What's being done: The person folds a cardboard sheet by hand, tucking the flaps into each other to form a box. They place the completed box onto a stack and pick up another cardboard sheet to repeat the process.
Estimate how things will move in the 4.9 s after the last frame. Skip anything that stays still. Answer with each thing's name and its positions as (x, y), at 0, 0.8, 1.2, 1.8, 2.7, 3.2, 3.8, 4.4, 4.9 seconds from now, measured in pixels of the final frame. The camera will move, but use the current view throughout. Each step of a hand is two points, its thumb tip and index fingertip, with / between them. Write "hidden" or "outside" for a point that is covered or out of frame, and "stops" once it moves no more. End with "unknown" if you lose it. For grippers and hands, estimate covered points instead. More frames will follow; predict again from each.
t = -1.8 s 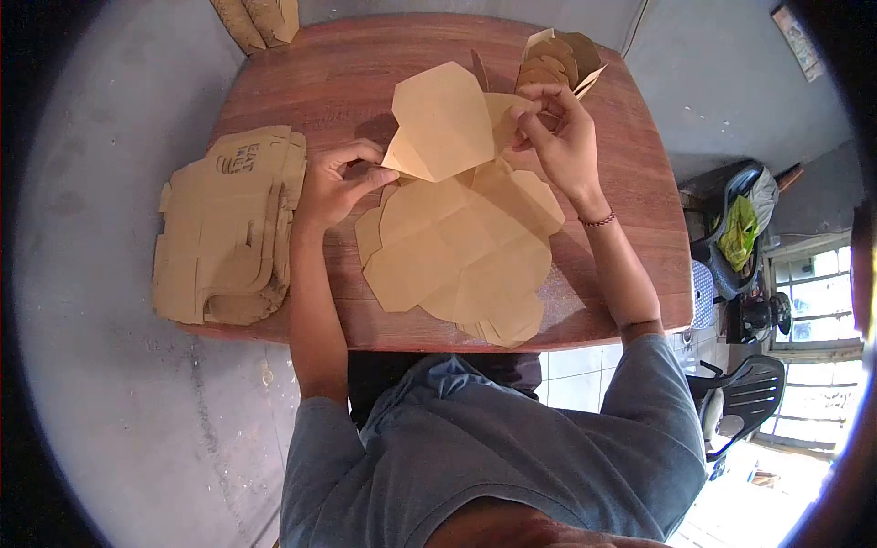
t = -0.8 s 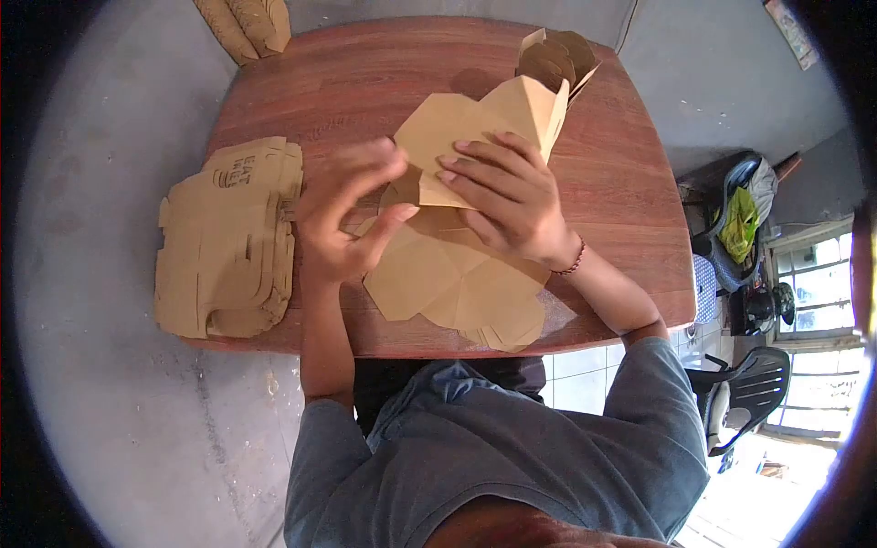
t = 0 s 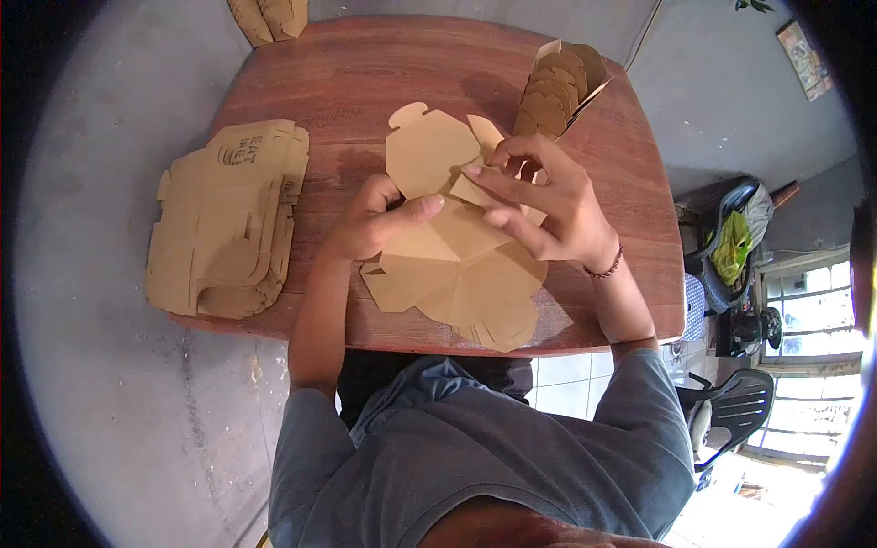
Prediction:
brown cardboard takeout box: (445, 212) (458, 219) (469, 226) (476, 240) (484, 182) (495, 151) (500, 164) (497, 162) (492, 163)
left hand: (436, 200)/(450, 190) (456, 226)/(465, 217) (458, 240)/(461, 228) (468, 261)/(466, 240) (377, 193)/(379, 151) (456, 194)/(423, 117) (449, 176)/(460, 141) (437, 176)/(468, 144) (431, 179)/(467, 149)
right hand: (491, 209)/(479, 174) (495, 218)/(508, 195) (503, 237)/(508, 207) (512, 245)/(486, 164) (526, 214)/(524, 189) (511, 176)/(507, 153) (496, 193)/(492, 164) (494, 202)/(489, 169) unknown

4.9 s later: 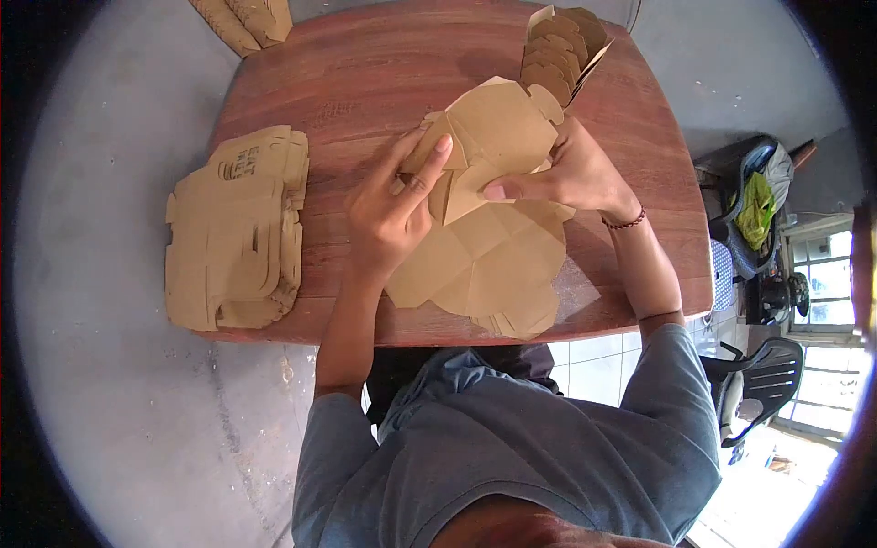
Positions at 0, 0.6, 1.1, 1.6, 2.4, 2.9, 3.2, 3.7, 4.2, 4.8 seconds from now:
brown cardboard takeout box: (486, 148) (489, 142) (508, 69) (462, 127) (479, 152) (495, 153) (482, 155) (486, 136) (444, 151) (426, 165)
left hand: (425, 171)/(455, 137) (475, 198)/(470, 137) (457, 186)/(423, 116) (352, 150)/(418, 128) (368, 169)/(432, 142) (370, 166)/(431, 135) (376, 161)/(433, 136) (378, 170)/(437, 140) (392, 176)/(434, 158) (369, 145)/(418, 127)

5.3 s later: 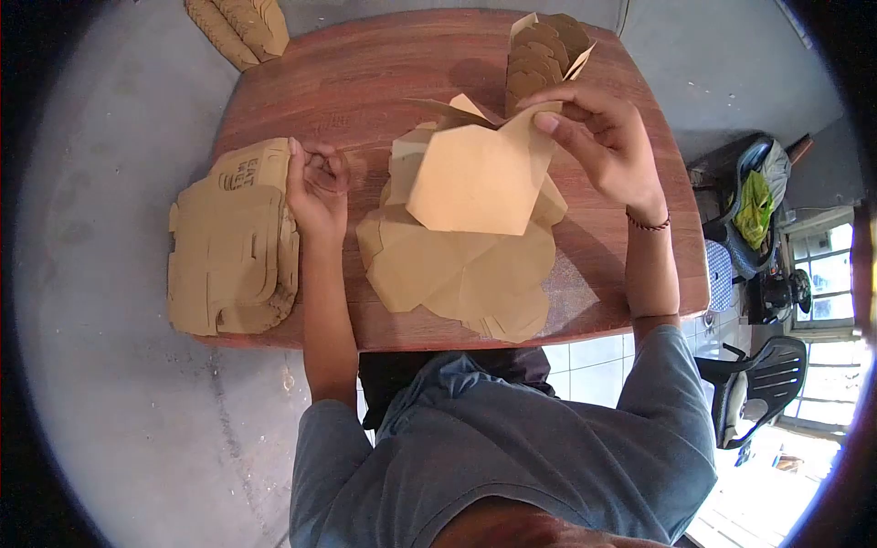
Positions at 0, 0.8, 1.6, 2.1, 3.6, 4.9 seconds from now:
brown cardboard takeout box: (480, 167) (426, 182) (424, 161) (420, 164) (417, 152) (419, 172)
left hand: (287, 154)/(323, 150) (341, 171)/(408, 154) (416, 175)/(415, 148) (409, 173)/(410, 145) (426, 190)/(413, 156) (436, 210)/(436, 189)
right hand: (536, 121)/(527, 103) (479, 227)/(449, 212) (464, 207)/(441, 180) (458, 206)/(433, 171) (445, 194)/(448, 90) (472, 185)/(458, 165)

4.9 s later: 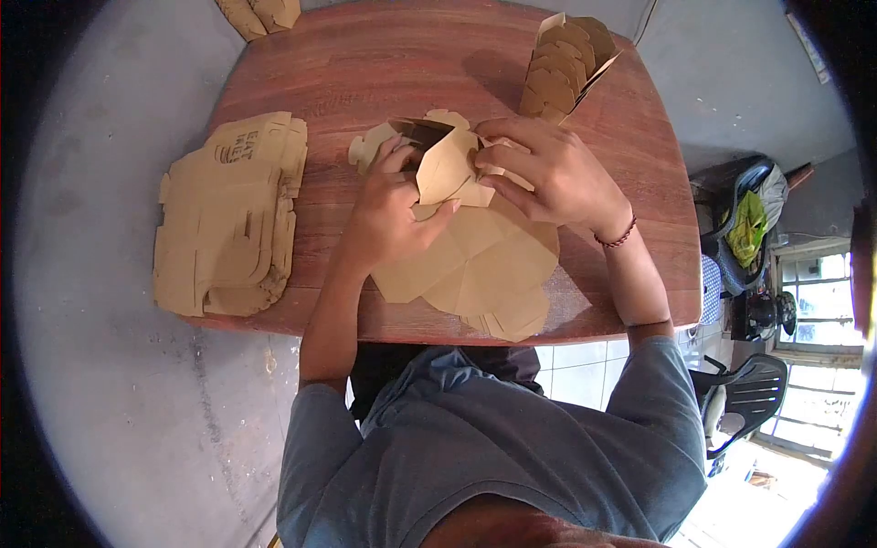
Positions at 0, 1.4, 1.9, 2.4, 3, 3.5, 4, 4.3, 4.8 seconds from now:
brown cardboard takeout box: (438, 160) (425, 147) (427, 159) (427, 181) (421, 186) (417, 184) (421, 181) (431, 185) (431, 176)
left hand: (451, 202)/(453, 180) (434, 179)/(431, 160) (432, 191)/(427, 144) (326, 198)/(415, 153) (327, 158)/(429, 143) (305, 182)/(419, 144) (325, 181)/(427, 142) (346, 216)/(428, 158) (369, 199)/(419, 150)
right hand: (494, 181)/(482, 158) (461, 192)/(453, 141) (465, 208)/(455, 156) (472, 221)/(454, 172) (465, 219)/(441, 167) (450, 219)/(429, 150) (452, 210)/(437, 150) (462, 176)/(456, 144) (458, 184)/(450, 145)

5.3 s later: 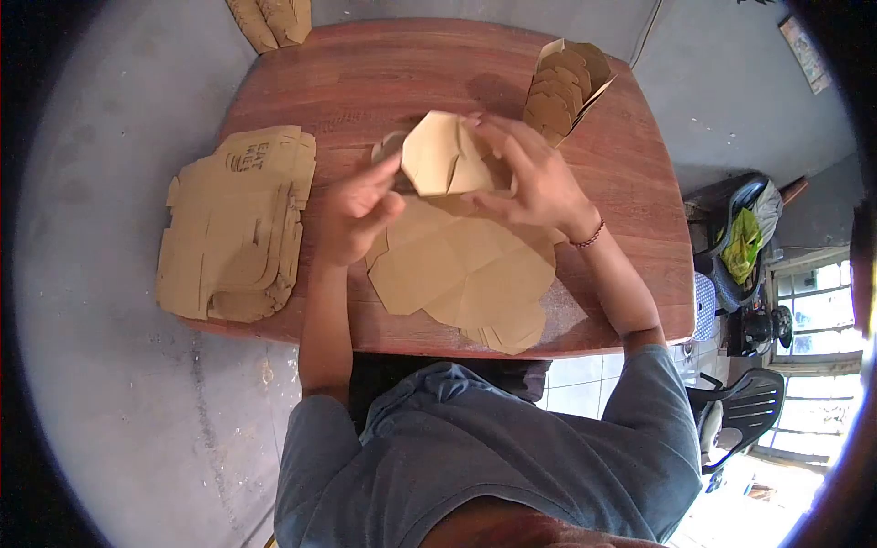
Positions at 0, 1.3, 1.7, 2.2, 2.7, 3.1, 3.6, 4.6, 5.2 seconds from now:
brown cardboard takeout box: (445, 155) (439, 141) (440, 139) (466, 141) (483, 158) (701, 62) (635, 63) (613, 77) (607, 78)
stack of nested cardboard boxes: (565, 89) (565, 89) (565, 89) (565, 89) (565, 89) (565, 89) (568, 111) (580, 133) (582, 137)
left hand: (386, 200)/(407, 148) (435, 214)/(441, 177) (441, 213)/(432, 166) (473, 212)/(378, 139) (476, 212)/(395, 149) (535, 126)/(513, 64) (558, 94)/(552, 73) (576, 127)/(570, 117) (574, 115)/(565, 94)
right hand: (476, 194)/(478, 124) (493, 180)/(495, 144) (496, 178)/(497, 135) (506, 216)/(518, 141) (512, 183)/(509, 159) (700, 90)/(702, 82) (648, 89)/(650, 85) (646, 115)/(636, 91) (626, 122)/(613, 101)

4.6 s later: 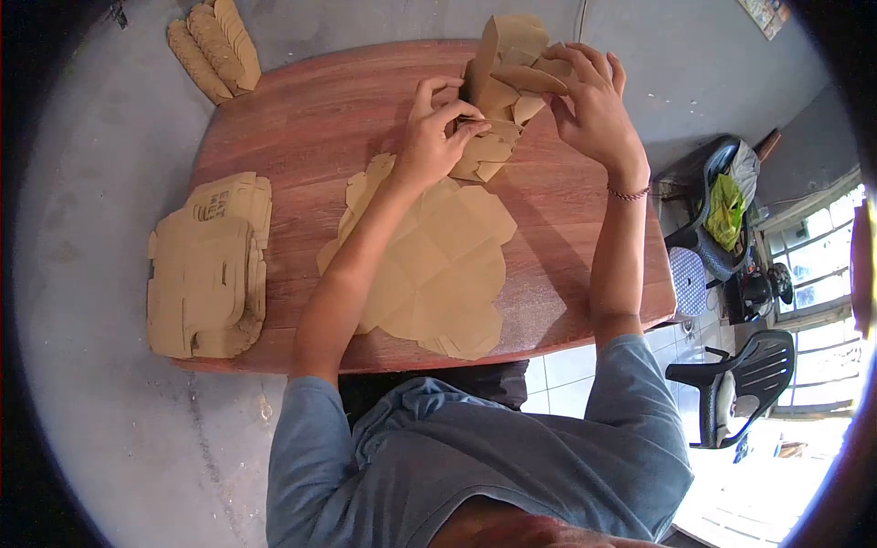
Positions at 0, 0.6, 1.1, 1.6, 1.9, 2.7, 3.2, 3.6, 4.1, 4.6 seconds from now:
brown cardboard takeout box: (514, 66) (507, 69) (484, 70) stops
left hand: (487, 125)/(478, 117) (476, 114)/(467, 95) (467, 52)/(464, 40) (452, 58)/(474, 53) (459, 61)/(483, 57) (447, 65)/(469, 67) (474, 109)/(451, 103) (438, 89)/(427, 66) (451, 96)/(435, 66) (475, 182)/(444, 109)
right hand: (557, 95)/(540, 73) (537, 107)/(519, 90) (518, 112)/(503, 88) (510, 79)/(501, 55) (519, 86)/(510, 63) (503, 87)/(500, 61) (506, 89)/(510, 57) (493, 118)/(522, 56) (492, 114)/(500, 66) (487, 161)/(485, 100)

